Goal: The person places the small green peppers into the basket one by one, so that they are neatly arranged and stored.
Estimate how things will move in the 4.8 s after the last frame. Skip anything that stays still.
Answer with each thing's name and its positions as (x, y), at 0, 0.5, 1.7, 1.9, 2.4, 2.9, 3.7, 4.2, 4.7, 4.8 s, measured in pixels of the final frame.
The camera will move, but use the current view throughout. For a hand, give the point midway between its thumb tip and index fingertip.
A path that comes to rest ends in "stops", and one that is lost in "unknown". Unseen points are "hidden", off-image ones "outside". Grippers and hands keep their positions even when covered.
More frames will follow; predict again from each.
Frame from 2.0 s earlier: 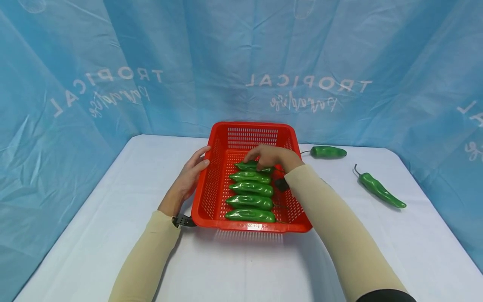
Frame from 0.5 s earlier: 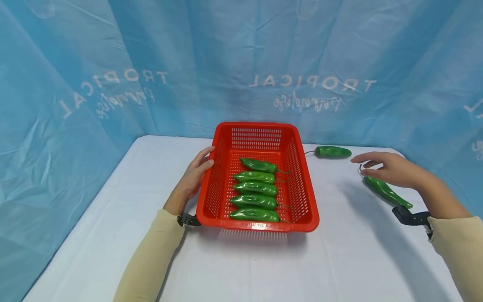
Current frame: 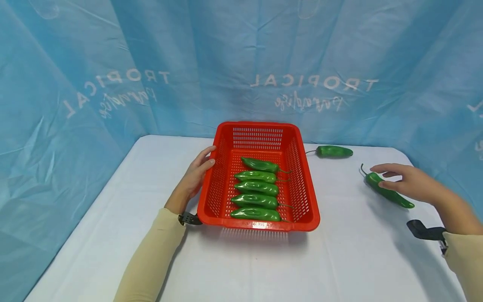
green pepper: (387, 190) (387, 190) (380, 187) (380, 185) (379, 188) (379, 185) (374, 185) (370, 185) stops
right hand: (375, 179) (378, 180) (376, 185) (377, 185) (379, 186) (386, 179) (373, 182) (369, 181) stops

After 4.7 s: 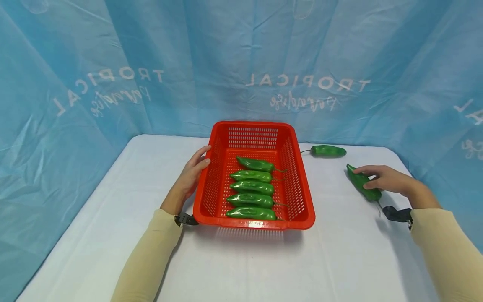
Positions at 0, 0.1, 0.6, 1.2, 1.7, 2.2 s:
green pepper: (363, 184) (362, 182) (362, 171) (357, 152) (343, 135) (311, 129)
right hand: (360, 181) (359, 179) (359, 168) (354, 147) (338, 132) (306, 125)

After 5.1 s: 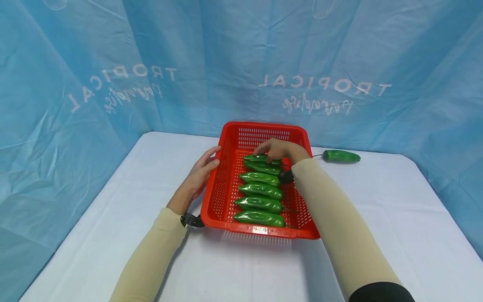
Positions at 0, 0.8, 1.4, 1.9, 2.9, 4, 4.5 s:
right hand: (262, 159) (260, 157) (278, 140) (319, 141) (330, 153) (338, 153) (336, 157)

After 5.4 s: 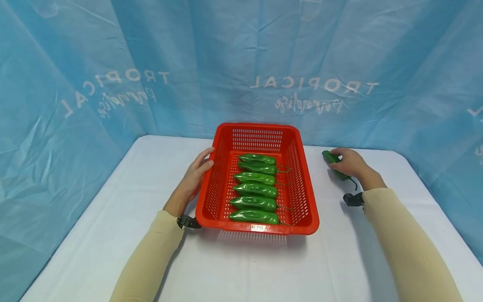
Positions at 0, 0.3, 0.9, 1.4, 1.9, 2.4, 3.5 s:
green pepper: (337, 165) (337, 165) (341, 166) (340, 167) (341, 167) (336, 158) (313, 137)
right hand: (331, 159) (334, 159) (337, 163) (336, 164) (336, 164) (332, 156) (310, 137)

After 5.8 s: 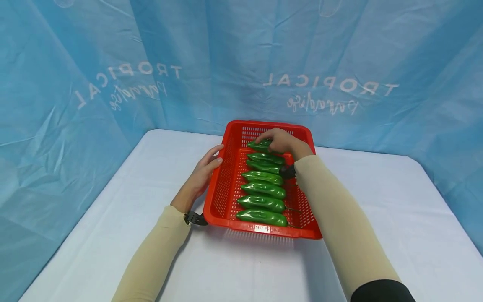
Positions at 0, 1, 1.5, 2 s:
right hand: (265, 147) (265, 141) (286, 145) (329, 201)

